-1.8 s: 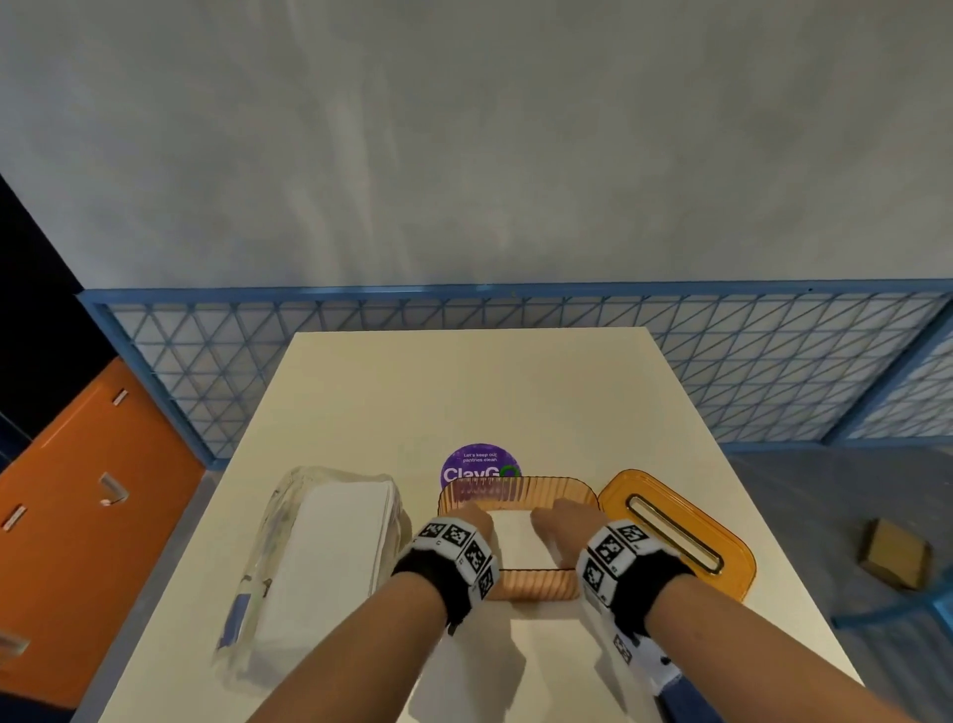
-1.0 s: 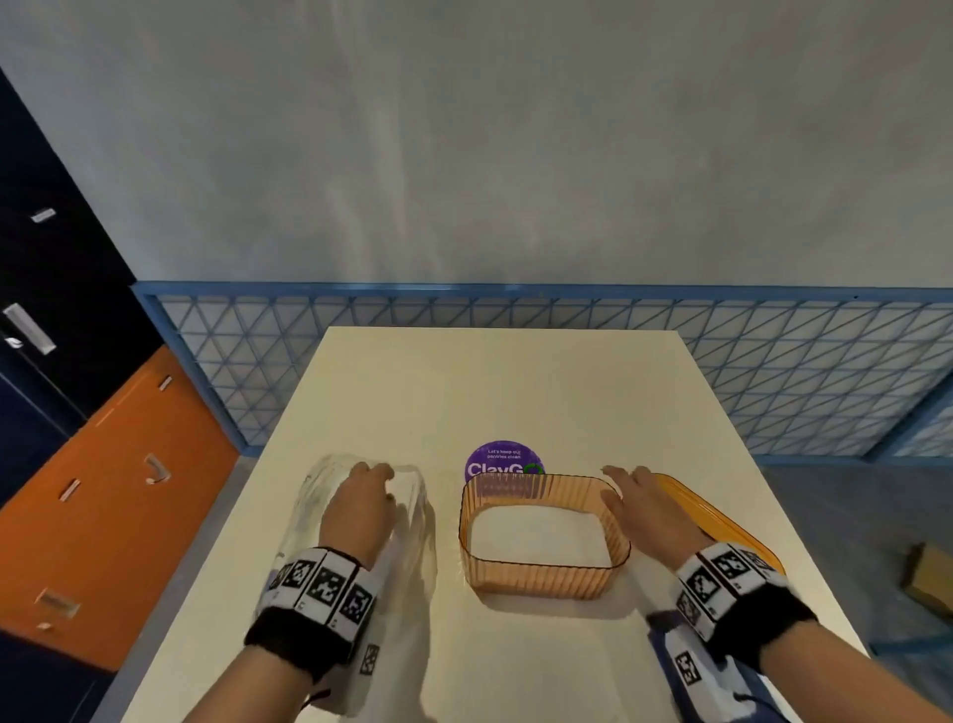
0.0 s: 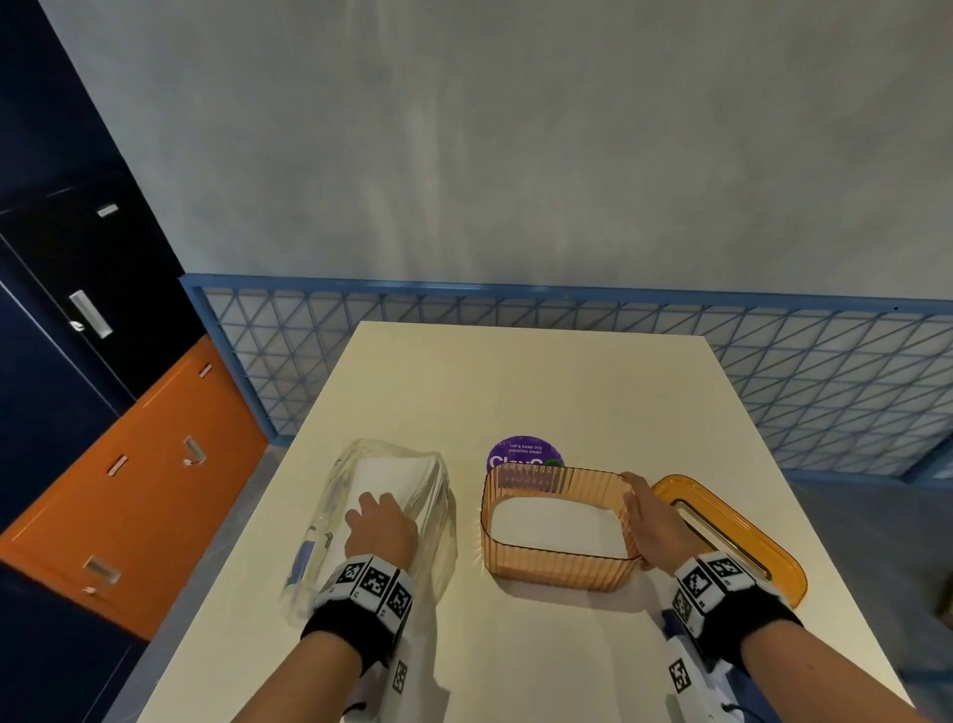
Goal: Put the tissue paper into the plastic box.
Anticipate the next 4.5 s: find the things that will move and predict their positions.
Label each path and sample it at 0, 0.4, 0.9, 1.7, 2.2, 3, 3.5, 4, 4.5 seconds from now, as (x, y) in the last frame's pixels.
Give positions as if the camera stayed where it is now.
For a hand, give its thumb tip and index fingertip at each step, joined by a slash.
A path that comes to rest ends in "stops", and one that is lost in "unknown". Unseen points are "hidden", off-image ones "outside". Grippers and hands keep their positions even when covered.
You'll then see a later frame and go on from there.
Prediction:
white tissue stack: (383, 511) (383, 510) (484, 447) (550, 473) (564, 466) (569, 509) (568, 500) (566, 513) (562, 523)
left hand: (400, 508)/(388, 504) (392, 518)/(391, 509) (446, 495)/(468, 451) (484, 442)/(475, 440) (514, 442)/(471, 401) (514, 500)/(514, 469) (501, 475)/(507, 454) (500, 484)/(510, 460) (550, 527)/(529, 506)
right hand: (624, 491)/(619, 474) (623, 491)/(618, 473) (571, 400)/(548, 442) (581, 448)/(572, 451) (610, 459)/(594, 445) (618, 511)/(606, 490) (623, 488)/(615, 464) (613, 526)/(594, 474) (599, 533)/(584, 518)

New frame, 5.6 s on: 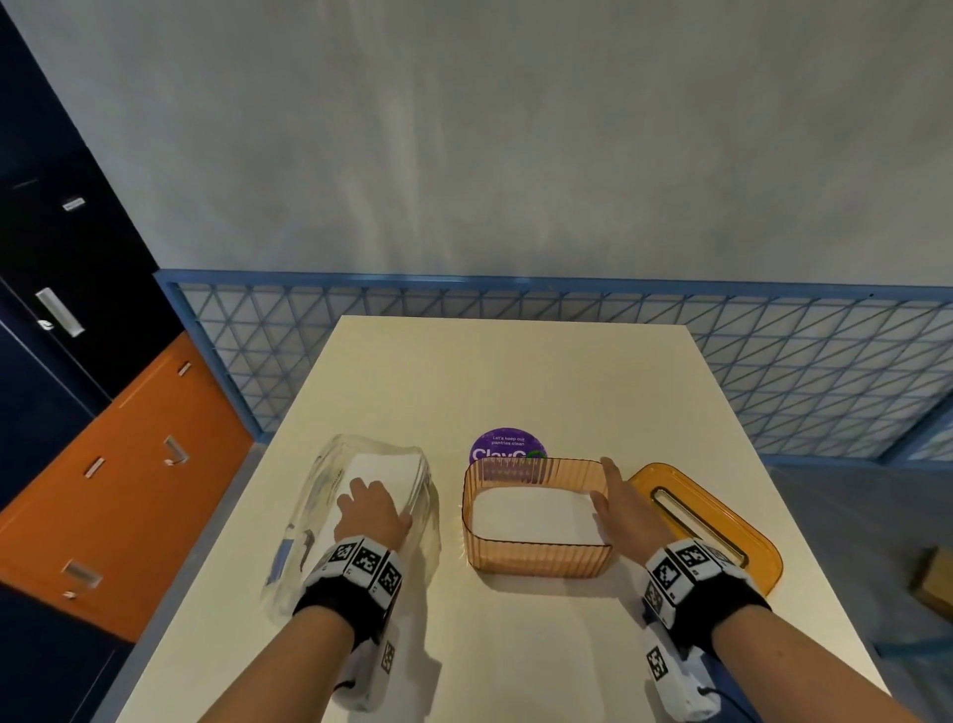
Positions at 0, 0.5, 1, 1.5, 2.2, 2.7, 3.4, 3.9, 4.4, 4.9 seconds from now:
white tissue stack: (369, 504) (368, 502) (365, 456) (543, 445) (540, 452) (545, 499) (548, 508) (541, 515) stops
left hand: (406, 504)/(378, 492) (386, 507)/(384, 498) (356, 470)/(356, 470) (510, 497)/(534, 455) (484, 455)/(488, 422) (495, 487)/(492, 470) (487, 483)/(513, 427) (501, 514)/(524, 501) (515, 517)/(523, 497) (506, 470)/(512, 466)
right hand: (591, 490)/(602, 456) (590, 490)/(602, 456) (585, 494)/(599, 462) (545, 404)/(529, 418) (582, 449)/(570, 429) (587, 496)/(577, 481) (593, 498)/(593, 491) (582, 526)/(565, 512) (570, 518)/(562, 509) (576, 497)/(558, 476)

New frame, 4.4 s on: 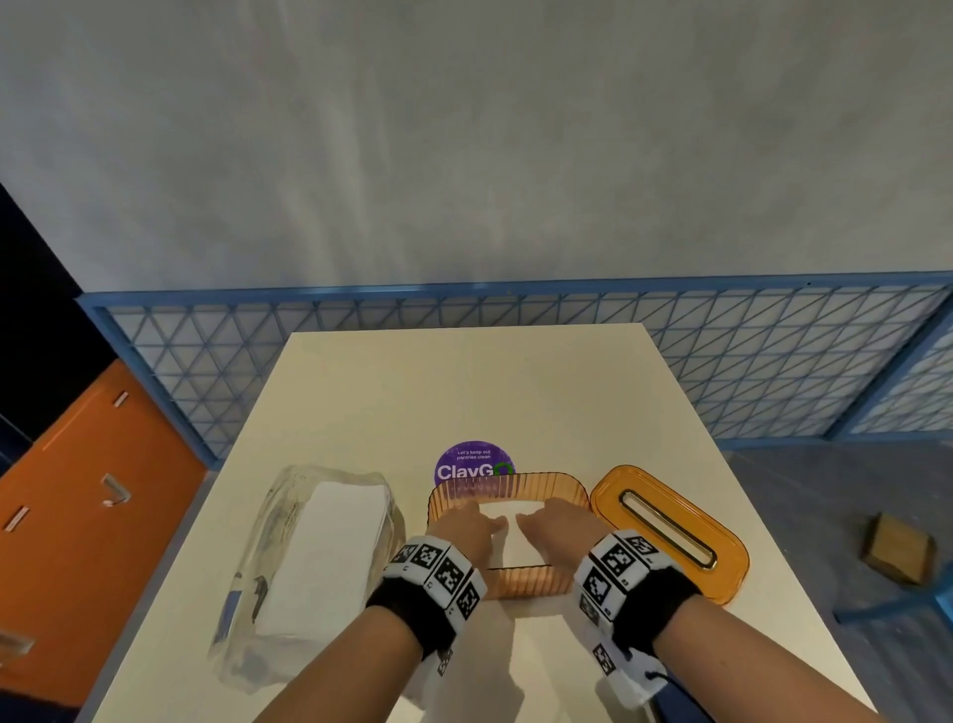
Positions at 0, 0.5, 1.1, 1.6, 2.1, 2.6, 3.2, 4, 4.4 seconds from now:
white tissue stack: (326, 556) (326, 556) (326, 556) (321, 542) (323, 539) (350, 450) (514, 462) (511, 529) (512, 514)
left hand: (484, 538)/(491, 514) (471, 490)/(477, 485) (366, 532)/(334, 529) (345, 523)/(334, 534) (344, 552)/(337, 531) (342, 458)/(343, 454) (441, 459)/(406, 439) (455, 520)/(460, 494) (450, 512)/(442, 459)
right hand: (540, 533)/(532, 523) (545, 512)/(526, 490) (570, 497)/(574, 461) (570, 500)/(573, 463) (570, 500)/(572, 462) (528, 437)/(527, 444) (542, 443)/(529, 422) (560, 516)/(550, 492) (561, 503)/(560, 485)

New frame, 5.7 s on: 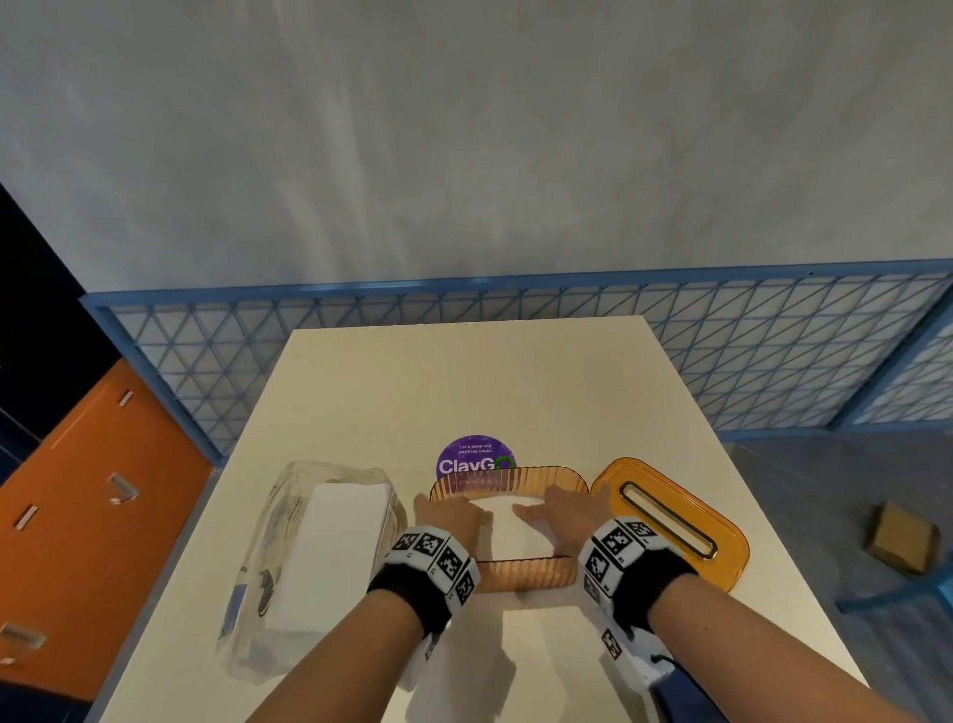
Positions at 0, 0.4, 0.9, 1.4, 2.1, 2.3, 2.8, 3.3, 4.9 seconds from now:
white tissue stack: (331, 555) (331, 555) (331, 555) (329, 541) (314, 494) (376, 464) (512, 470) (500, 493) (509, 526)
left hand: (471, 534)/(489, 513) (439, 484)/(450, 466) (379, 543)/(345, 526) (362, 524)/(344, 535) (304, 508)/(305, 505) (367, 473)/(366, 467) (465, 480)/(449, 441) (448, 475)/(445, 457) (486, 524)/(489, 507)
right hand: (548, 535)/(519, 502) (549, 491)/(533, 477) (572, 489)/(572, 468) (571, 490)/(571, 468) (562, 494)/(572, 469) (533, 437)/(534, 448) (541, 455)/(524, 435) (543, 471)/(536, 448) (544, 534)/(519, 500)

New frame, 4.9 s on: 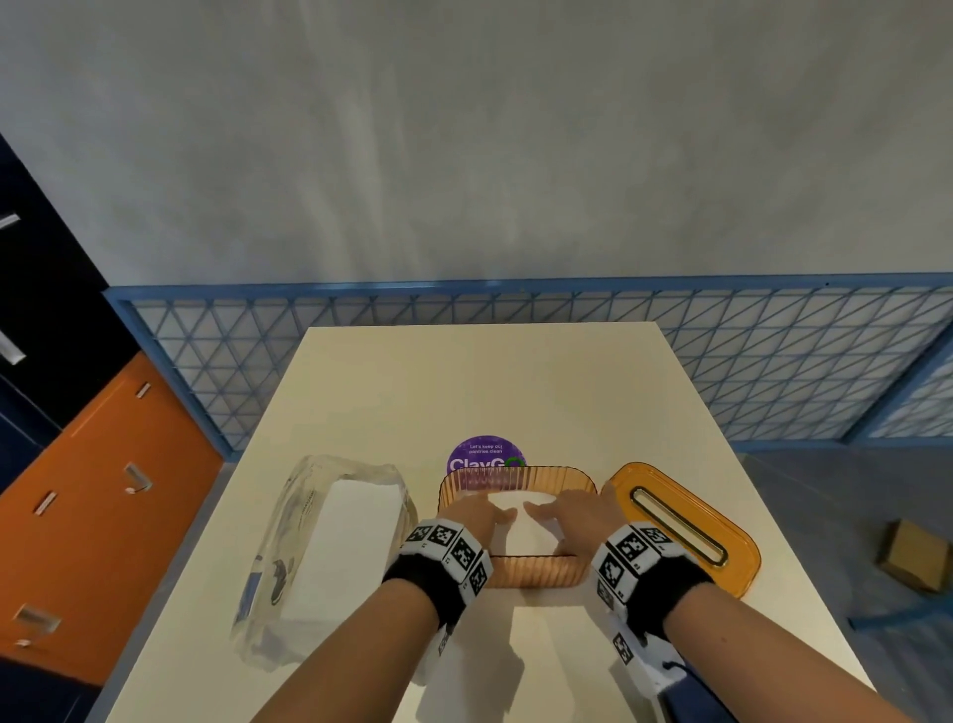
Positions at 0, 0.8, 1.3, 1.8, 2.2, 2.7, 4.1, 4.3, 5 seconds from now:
white tissue stack: (344, 547) (344, 547) (350, 528) (352, 527) (351, 527) (349, 527) (503, 451) (512, 452) (522, 498)
left hand: (496, 522)/(500, 506) (382, 532)/(355, 520) (376, 528)/(359, 522) (378, 528)/(362, 523) (370, 523)/(363, 517) (365, 532)/(362, 526) (508, 499)/(473, 417) (465, 439)/(400, 392) (464, 508)/(462, 480)
right hand: (555, 534)/(530, 500) (584, 492)/(585, 472) (581, 489)/(584, 475) (581, 491)/(584, 475) (581, 491)/(585, 477) (581, 490)/(584, 476) (542, 434)/(523, 414) (560, 430)/(547, 411) (565, 501)/(577, 441)

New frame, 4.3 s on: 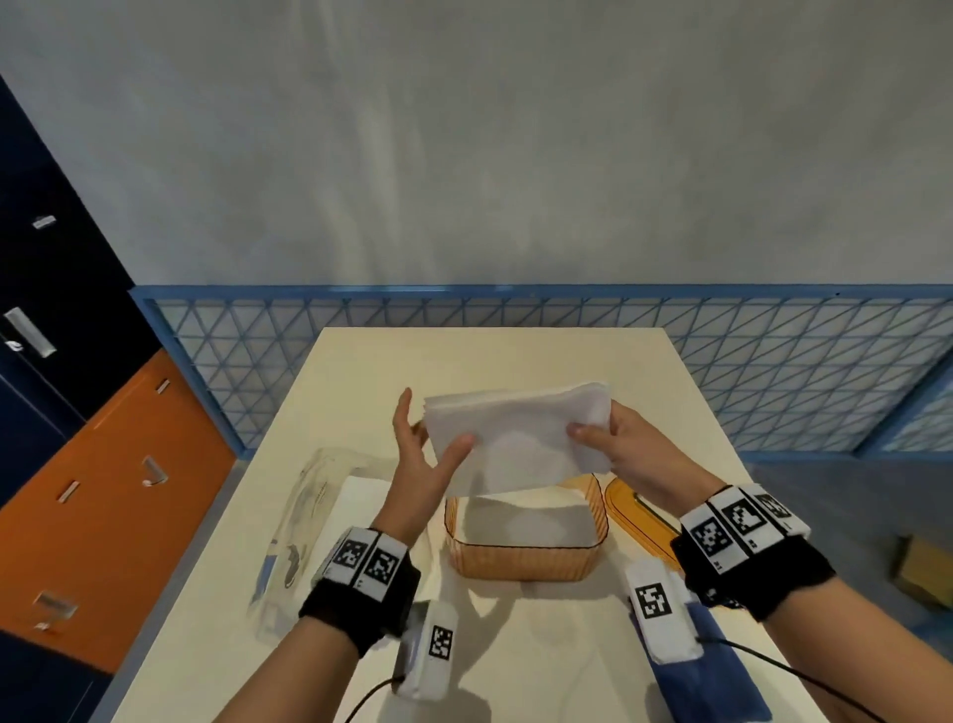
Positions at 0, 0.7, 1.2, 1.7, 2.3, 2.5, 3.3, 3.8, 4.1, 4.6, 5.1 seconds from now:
white tissue stack: (518, 438) (526, 491) (528, 491) (526, 496) (528, 489) (530, 485) (534, 511) (523, 519) stops
left hand: (474, 430)/(413, 385) (471, 499)/(470, 472) (474, 496)/(475, 467) (475, 500)/(473, 474) (487, 488)/(470, 471) (474, 465)/(468, 466) (471, 486)/(483, 445) (485, 525)/(505, 492) (491, 517)/(502, 492) (393, 515)/(375, 502) (389, 530)/(374, 516)
right hand: (565, 424)/(553, 406) (570, 496)/(582, 438) (573, 496)/(575, 459) (573, 494)/(571, 469) (569, 492)/(573, 465) (570, 473)/(574, 450) (579, 492)/(577, 464) (565, 530)/(537, 491) (564, 533)/(534, 492) (578, 482)/(591, 458) (576, 487)/(590, 470)

